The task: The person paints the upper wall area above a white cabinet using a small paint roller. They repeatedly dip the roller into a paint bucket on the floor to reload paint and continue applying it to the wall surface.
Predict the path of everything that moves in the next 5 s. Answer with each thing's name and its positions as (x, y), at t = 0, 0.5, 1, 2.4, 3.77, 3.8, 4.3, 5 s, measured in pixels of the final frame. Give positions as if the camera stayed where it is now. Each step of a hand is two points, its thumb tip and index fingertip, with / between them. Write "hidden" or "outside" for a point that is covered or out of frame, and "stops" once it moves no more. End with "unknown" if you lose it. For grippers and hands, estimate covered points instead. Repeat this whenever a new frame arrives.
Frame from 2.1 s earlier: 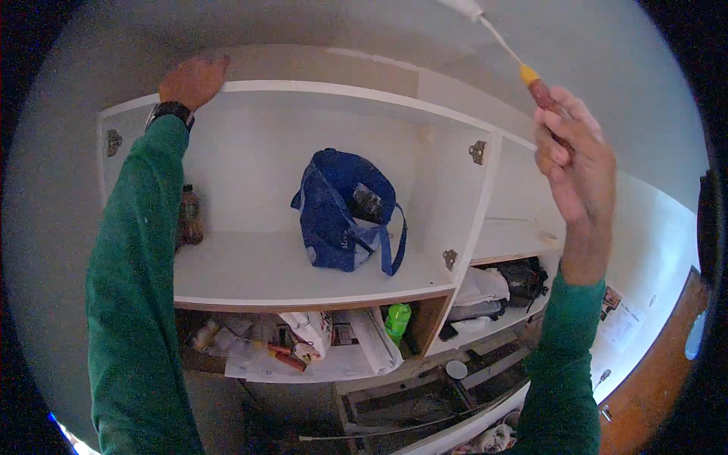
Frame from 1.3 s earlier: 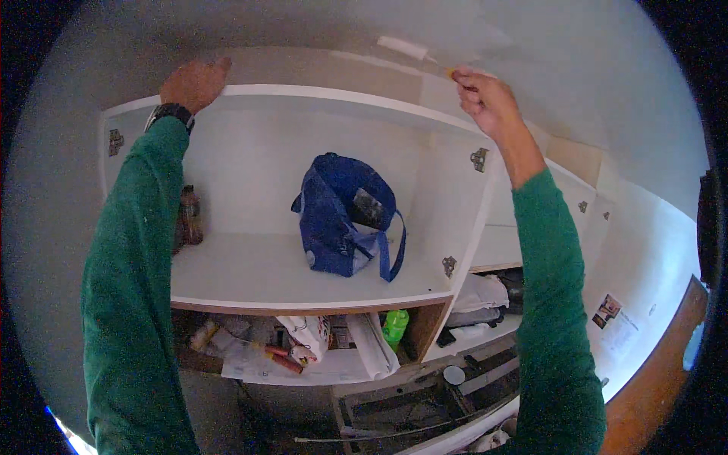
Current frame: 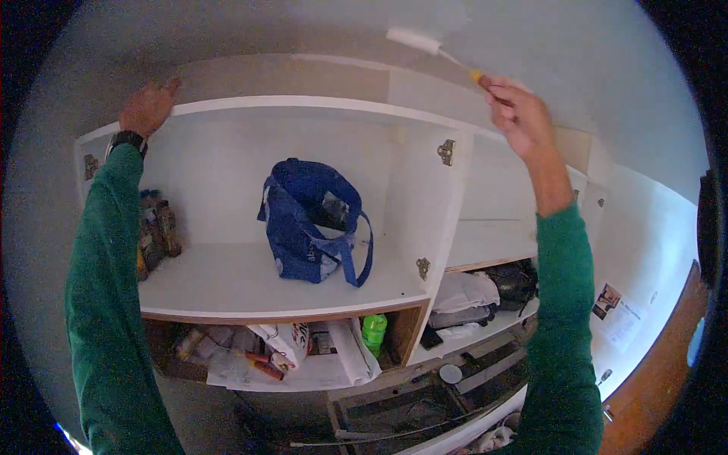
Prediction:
small paint roller with red and yellow handle: (460, 65) (482, 72) (424, 75) (493, 88) (431, 78) (429, 76) (380, 78) (251, 73)
left hand: (176, 84)/(163, 89) (165, 94)/(165, 84) (157, 99)/(161, 87) (157, 103)/(160, 91) (148, 102)/(156, 85) (150, 102)/(156, 86) (166, 96)/(167, 87) (176, 83)/(173, 81)
right hand: (496, 88)/(487, 83) (524, 98)/(514, 90) (445, 75)/(442, 75) (525, 105)/(518, 102) (471, 97)/(462, 80) (469, 94)/(459, 78) (427, 82)/(401, 73) (290, 66)/(265, 65)

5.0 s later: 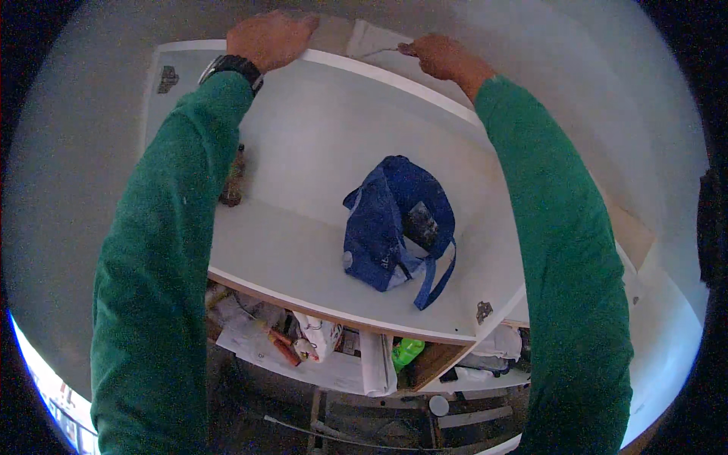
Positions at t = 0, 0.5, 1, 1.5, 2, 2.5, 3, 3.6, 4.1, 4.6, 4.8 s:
small paint roller with red and yellow handle: (384, 50) (496, 107) (543, 144) (484, 97) (385, 51) (377, 27) (370, 28) (377, 25) (370, 25) (419, 44) (451, 59)
left hand: (307, 26)/(301, 23) (308, 33)/(289, 25) (296, 29)/(275, 27) (304, 30)/(285, 29) (314, 25)/(282, 40) stops
right hand: (429, 60)/(401, 48) (525, 127)/(506, 107) (575, 166)/(558, 148) (523, 118)/(502, 102) (421, 57)/(399, 47) (407, 44)/(407, 37) (396, 41)/(404, 34) (397, 27)/(417, 22) (399, 11)/(409, 12) (439, 28)/(450, 25) (471, 49)/(483, 42)

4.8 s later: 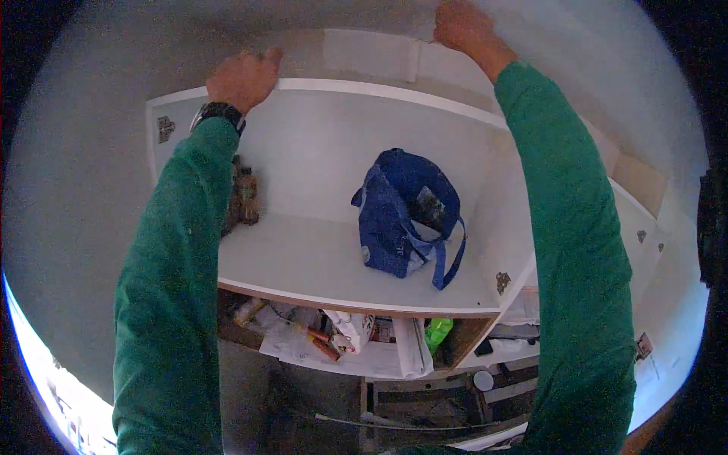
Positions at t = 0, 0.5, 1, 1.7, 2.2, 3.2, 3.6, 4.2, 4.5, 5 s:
small paint roller with red and yellow handle: (423, 43) (498, 64) (523, 78) (388, 34) (357, 31) (543, 90) (457, 57) (347, 45) (404, 58) (543, 109)
right hand: (440, 29)/(451, 19) (516, 58)/(526, 49) (545, 81)/(552, 76) (408, 30)/(416, 26) (382, 17)/(394, 9) (563, 89)/(563, 84) (508, 69)/(492, 60) (379, 40)/(368, 36) (449, 61)/(426, 55) (577, 122)/(571, 115)

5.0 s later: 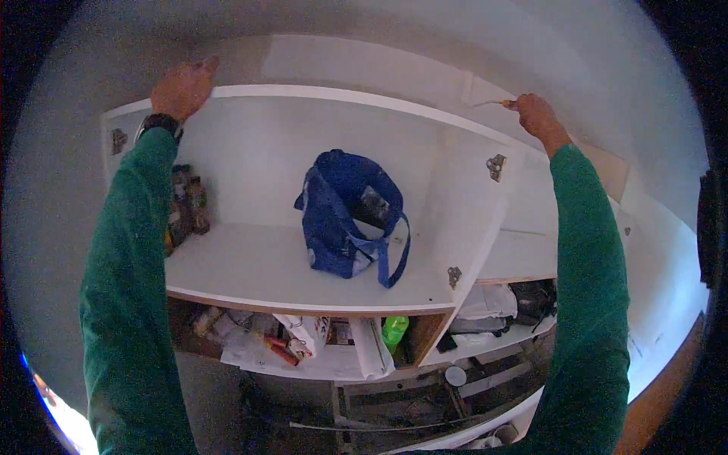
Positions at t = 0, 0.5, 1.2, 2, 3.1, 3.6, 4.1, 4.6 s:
small paint roller with red and yellow handle: (489, 102) (521, 114) (588, 264) (389, 383) outside outside stops
left hand: (216, 64)/(204, 65) (206, 73)/(191, 72) (214, 73)/(187, 66) outside unknown
right hand: (525, 113)/(519, 107) (553, 133)/(548, 123) (570, 340)/(573, 324) (397, 441)/(396, 431) outside outside outside outside

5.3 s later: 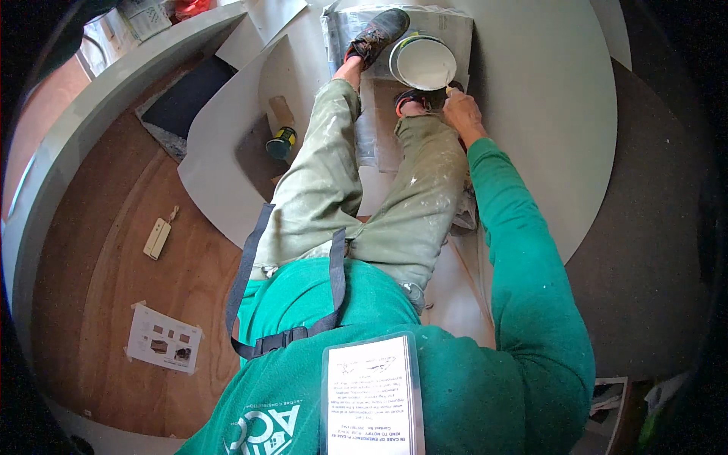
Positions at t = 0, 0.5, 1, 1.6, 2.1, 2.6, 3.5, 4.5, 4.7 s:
small paint roller with red and yellow handle: (445, 82) (445, 77) (442, 79) (455, 83) (471, 161) (437, 202) hidden hidden hidden
left hand: (365, 61)/(369, 58) (362, 53)/(369, 51) (357, 69)/(363, 55) (364, 65)/(366, 57) (380, 69)/(378, 56) (374, 97)/(362, 55) unknown
right hand: (448, 97)/(453, 93) (450, 103)/(450, 93) (460, 109)/(454, 92) (466, 115)/(468, 102) (493, 222)/(485, 189) (489, 263)/(458, 242) unknown

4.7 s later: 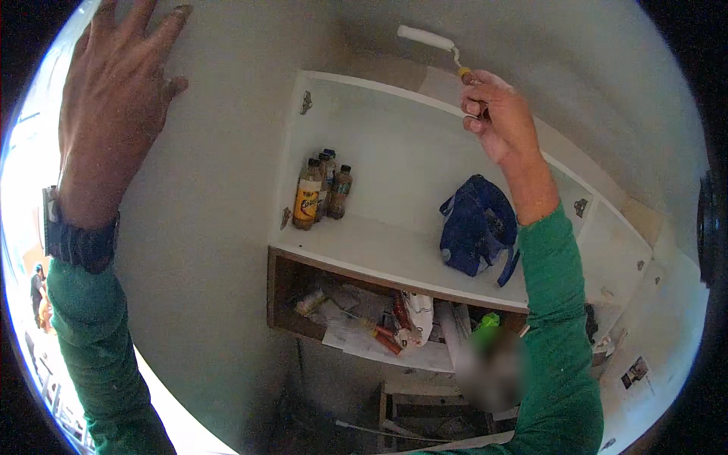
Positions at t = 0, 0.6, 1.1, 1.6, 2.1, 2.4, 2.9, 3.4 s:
small paint roller with red and yellow handle: (457, 61) (373, 46) (347, 53) (379, 33) (383, 42) (393, 55) (452, 37) (414, 61)
left hand: (175, 82)/(155, 23) (158, 81)/(144, 26) (146, 73)/(140, 22) (186, 68)/(172, 21) (171, 66)/(158, 23) (159, 73)/(148, 23) (163, 81)/(148, 35) (153, 68)/(156, 9)
right hand: (468, 86)/(467, 82) (372, 38)/(376, 44) (365, 49)/(368, 52) (356, 52)/(361, 51) (394, 39)/(394, 41) (402, 57)/(407, 58) (463, 65)/(460, 61) (438, 58)/(440, 59)

